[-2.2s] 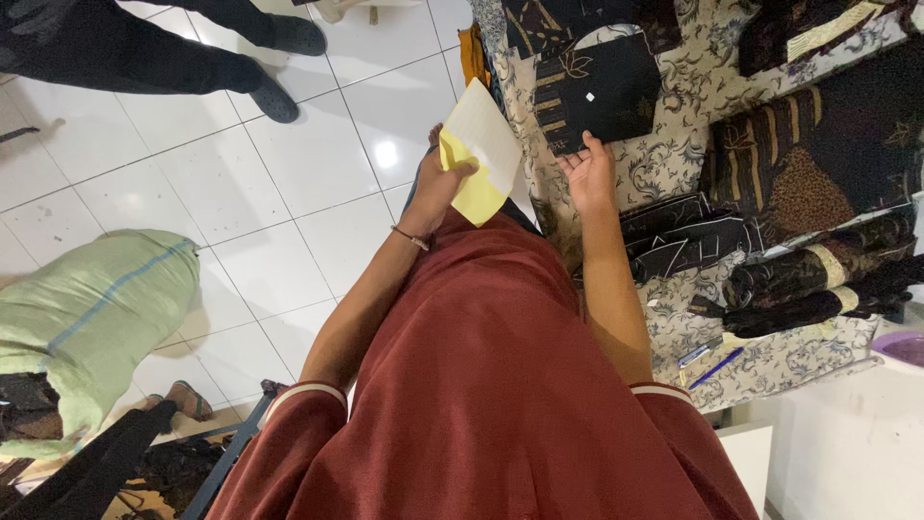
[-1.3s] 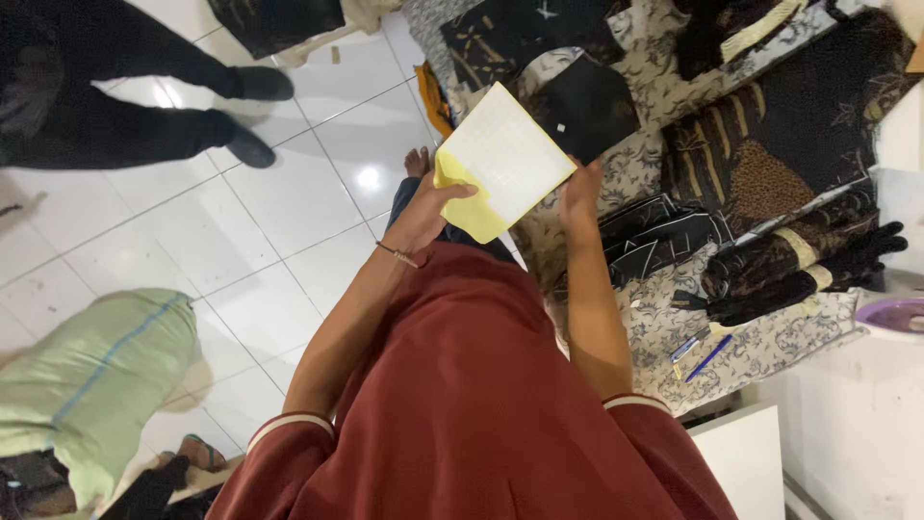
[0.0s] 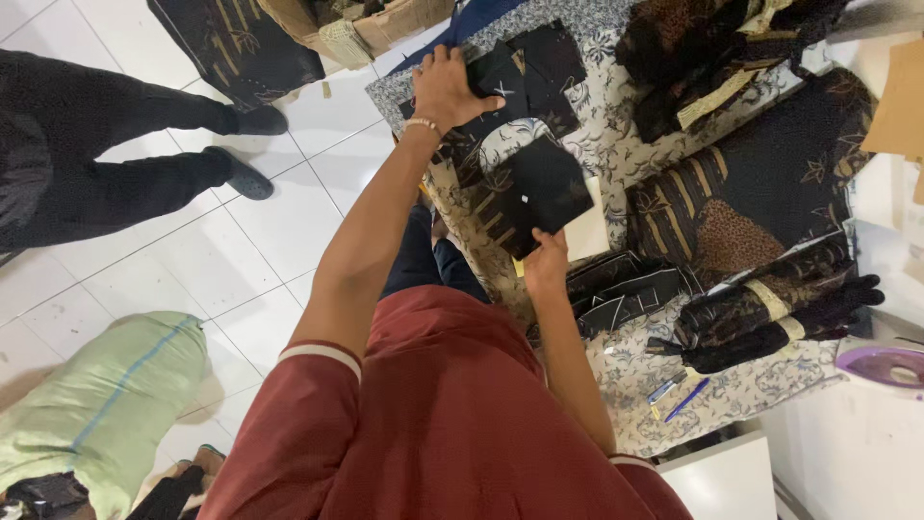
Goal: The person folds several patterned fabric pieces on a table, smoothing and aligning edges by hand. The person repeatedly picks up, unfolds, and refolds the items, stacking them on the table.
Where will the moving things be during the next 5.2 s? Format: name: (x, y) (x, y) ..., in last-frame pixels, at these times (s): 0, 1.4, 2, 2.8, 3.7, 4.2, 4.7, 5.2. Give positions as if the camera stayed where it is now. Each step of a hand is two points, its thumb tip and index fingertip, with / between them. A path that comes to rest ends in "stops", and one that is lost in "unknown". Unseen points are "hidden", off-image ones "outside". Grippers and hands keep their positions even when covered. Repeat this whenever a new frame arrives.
yellow and white label sheet: (582, 231) (582, 231) (582, 231) (582, 231) (582, 231) (532, 240) (520, 337) (527, 371)
black fabric piece with white sticker: (531, 196) (498, 163) (434, 100) hidden hidden hidden hidden hidden
small black fabric pieces with chalk X: (494, 95) (405, 83) (460, 170) (461, 135) (460, 137) (471, 167) stops
left hand: (495, 105)/(454, 51) (422, 36)/(428, 41) (463, 177)/(469, 125) (424, 149)/(447, 87) (421, 118)/(389, 88) (422, 234)/(414, 211) (505, 309)/(510, 271) (508, 343)/(511, 322)
right hand: (537, 233)/(561, 221) (497, 213)/(522, 183) (514, 201)/(483, 181) (544, 122)/(585, 101) (524, 242)/(548, 232) (558, 243)/(591, 232) (533, 366)/(540, 351) (550, 405)/(541, 399)

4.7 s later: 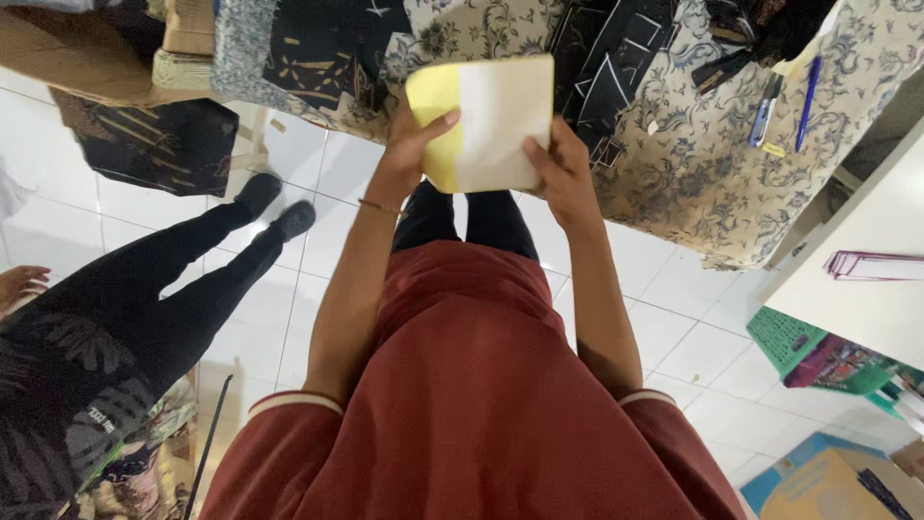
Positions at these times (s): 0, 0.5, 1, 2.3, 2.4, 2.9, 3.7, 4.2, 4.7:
yellow and white label sheet: (482, 124) (533, 156) (587, 160) (696, 184) stops
small black fabric pieces with chalk X: (335, 46) (335, 46) (335, 46) (335, 46) (335, 46) (335, 46) outside outside outside
stack of long black chalk-outlined fabric pieces: (609, 65) (609, 65) (609, 65) (569, 64) (576, 69) (586, 97) (570, 121) (570, 121) (575, 108)
blue pen: (808, 101) (808, 101) (808, 101) (808, 101) (808, 101) (808, 101) (772, 118) (786, 113) (768, 99)
left hand: (456, 117)/(441, 83) (502, 151)/(491, 131) (553, 160)/(548, 145) (573, 104)/(527, 64) (574, 113)/(532, 72) (560, 143)/(545, 101) (383, 16)/outside (347, 27)/outside (356, 27)/outside
right hand: (521, 140)/(520, 121) (595, 169)/(582, 172) (641, 171)/(633, 180) (584, 86)/(595, 83) (587, 95)/(595, 84) (584, 133)/(595, 126) (774, 136)/(820, 129) (764, 139)/(789, 129) (616, 105)/(649, 87)

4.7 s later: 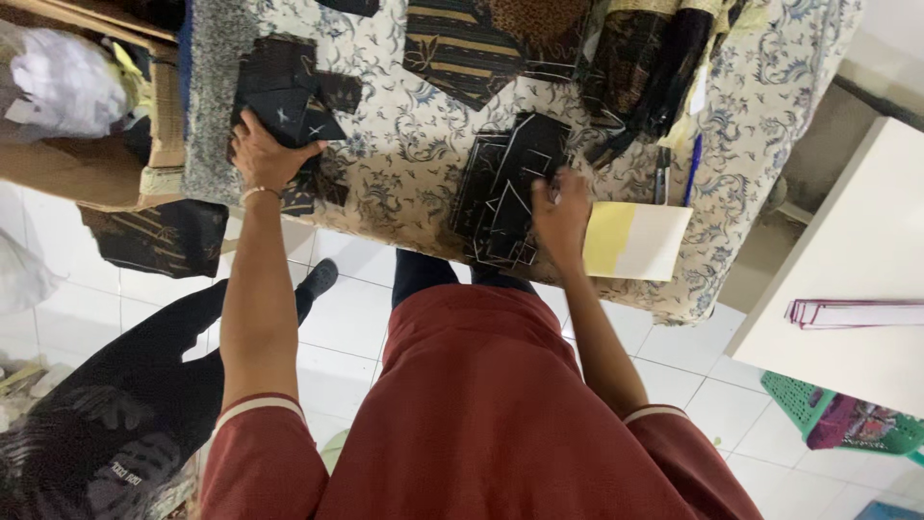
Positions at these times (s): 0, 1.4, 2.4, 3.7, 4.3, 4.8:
small black fabric pieces with chalk X: (293, 123) (282, 146) (308, 137) (325, 132) (333, 134) (328, 149)
stack of long black chalk-outlined fabric pieces: (513, 188) (449, 170) (449, 170) (449, 170) (449, 170) (504, 186)
left hand: (324, 149)/(242, 109) (345, 168)/(275, 113) (273, 124)/(241, 104) (266, 123)/(239, 117) (283, 131)/(236, 125) (303, 129)/(244, 114)
right hand: (545, 182)/(571, 165) outside (553, 34)/(599, 9) (321, 127)/(322, 118) (311, 133)/(323, 110) (540, 190)/(580, 182)

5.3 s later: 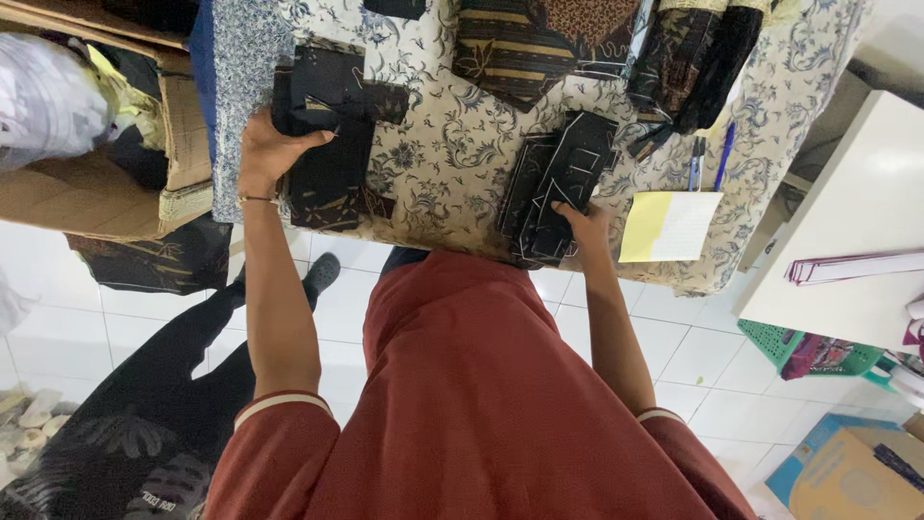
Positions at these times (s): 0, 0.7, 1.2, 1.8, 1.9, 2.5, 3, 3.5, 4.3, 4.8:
small black fabric pieces with chalk X: (329, 142) (306, 127) (290, 131) (267, 120) stops
stack of long black chalk-outlined fabric pieces: (560, 188) (572, 169) (565, 176) (562, 161) (568, 158) (558, 154) (487, 134) stops
long cream fabric strip: hidden hidden hidden hidden hidden hidden hidden (64, 147) (147, 124) (92, 155)
left hand: (329, 137)/(287, 114) (304, 124)/(262, 85) (297, 125)/(218, 67) (551, 199)/(512, 169) (554, 195)/(522, 179) (522, 179)/(502, 167) (349, 232)/(347, 229) (100, 190)/(93, 195) (145, 120)/(145, 129) (25, 135)/(39, 131)
right hand: (559, 207)/(562, 203) (567, 189)/(583, 176) (602, 203)/(612, 192) (599, 201)/(600, 181) (602, 198)/(604, 181) (590, 187)/(588, 181) (515, 139)/(520, 135) (398, 144)/(406, 150) (405, 200)/(408, 201) (416, 191)/(422, 201)

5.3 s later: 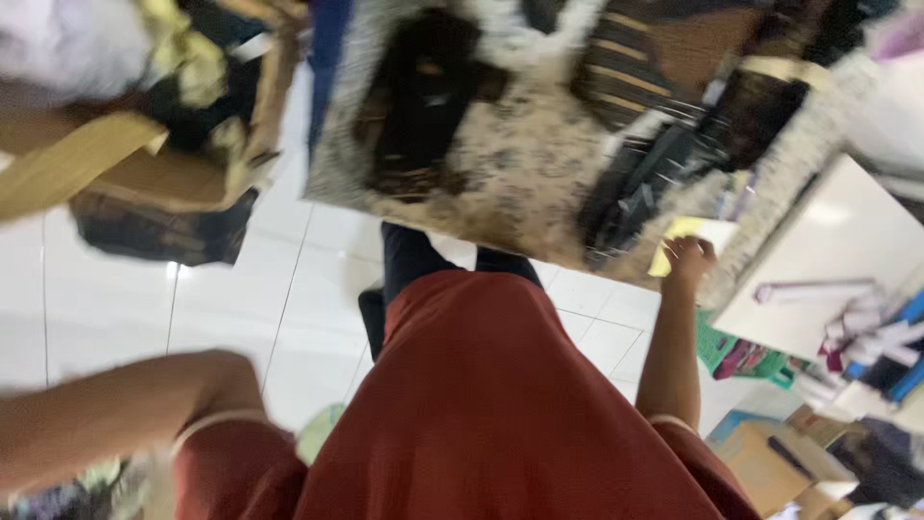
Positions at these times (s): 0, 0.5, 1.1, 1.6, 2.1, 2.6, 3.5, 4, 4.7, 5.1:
stack of long black chalk-outlined fabric pieces: (635, 188) (635, 188) (635, 188) (635, 188) (635, 188) (635, 188) (684, 249) (679, 241) (657, 235) (668, 239)
large black and brown patterned fabric stack: (664, 58) (664, 58) (664, 58) (664, 58) (664, 58) (664, 58) (664, 58) (664, 58) (709, 130) (731, 142)
long cream fabric strip: (72, 162) (252, 367) (649, 423) (645, 362) (660, 258) (615, 193) (641, 199) stops
left hand: (209, 284)/(191, 266) (279, 400)/(253, 395) (721, 412)/(704, 393) (614, 301)/(575, 286) (687, 339)/(667, 330) (646, 278)/(642, 267) (718, 312)/(762, 287) (739, 294)/(755, 262) (766, 148)/(753, 105) (761, 142)/(748, 114)
right hand: (692, 228)/(692, 227) (806, 293)/(807, 298) (704, 410)/(734, 385) (719, 413)/(708, 412) (680, 359)/(671, 353) (722, 359)/(725, 358) (760, 297)/(783, 285) (770, 291)/(787, 278) (702, 298)/(729, 296) (722, 299)/(719, 297)

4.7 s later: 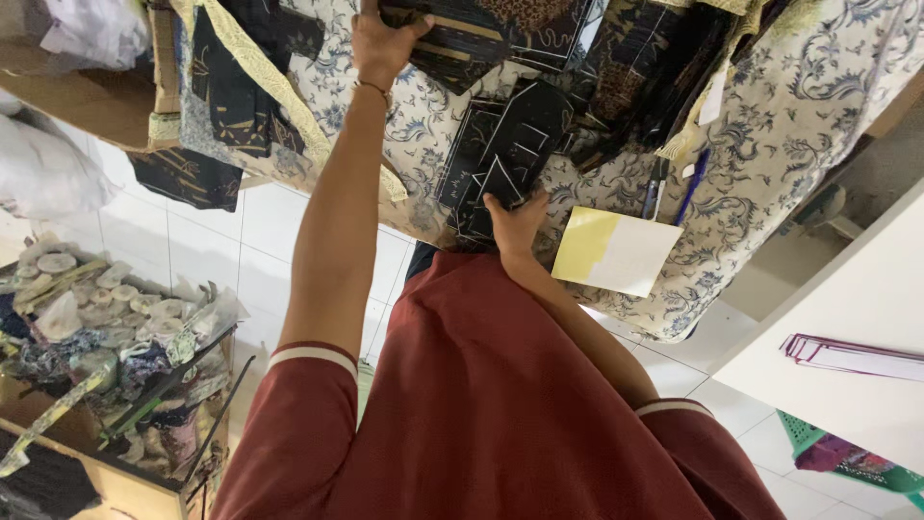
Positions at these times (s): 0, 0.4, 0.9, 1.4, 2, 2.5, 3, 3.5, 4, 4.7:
stack of long black chalk-outlined fabric pieces: (505, 156) (504, 159) (480, 173) (466, 260) (490, 299) (505, 299) (591, 286) (605, 267) (595, 255) (569, 237)
large black and brown patterned fabric stack: (498, 32) (506, 33) (470, 41) (404, 106) (401, 112) (416, 206) (416, 206) (416, 206) (416, 206) (399, 23)
left hand: (434, 19)/outside (439, 16)/outside (413, 36)/(407, 18) (359, 112)/(349, 95) (361, 125)/(341, 122) (479, 223)/(503, 224) (585, 257)/(578, 229) (574, 234)/(568, 202) (521, 208)/(527, 190) (371, 48)/(343, 39)
right hand: (488, 195)/(536, 186) (489, 187)/(510, 189) (483, 196)/(510, 173) (495, 261)/(518, 227) (503, 299)/(530, 261) (504, 310)/(532, 273) (579, 305)/(603, 277) (586, 291)/(612, 271) (585, 281)/(628, 269) (494, 123)/(519, 84)

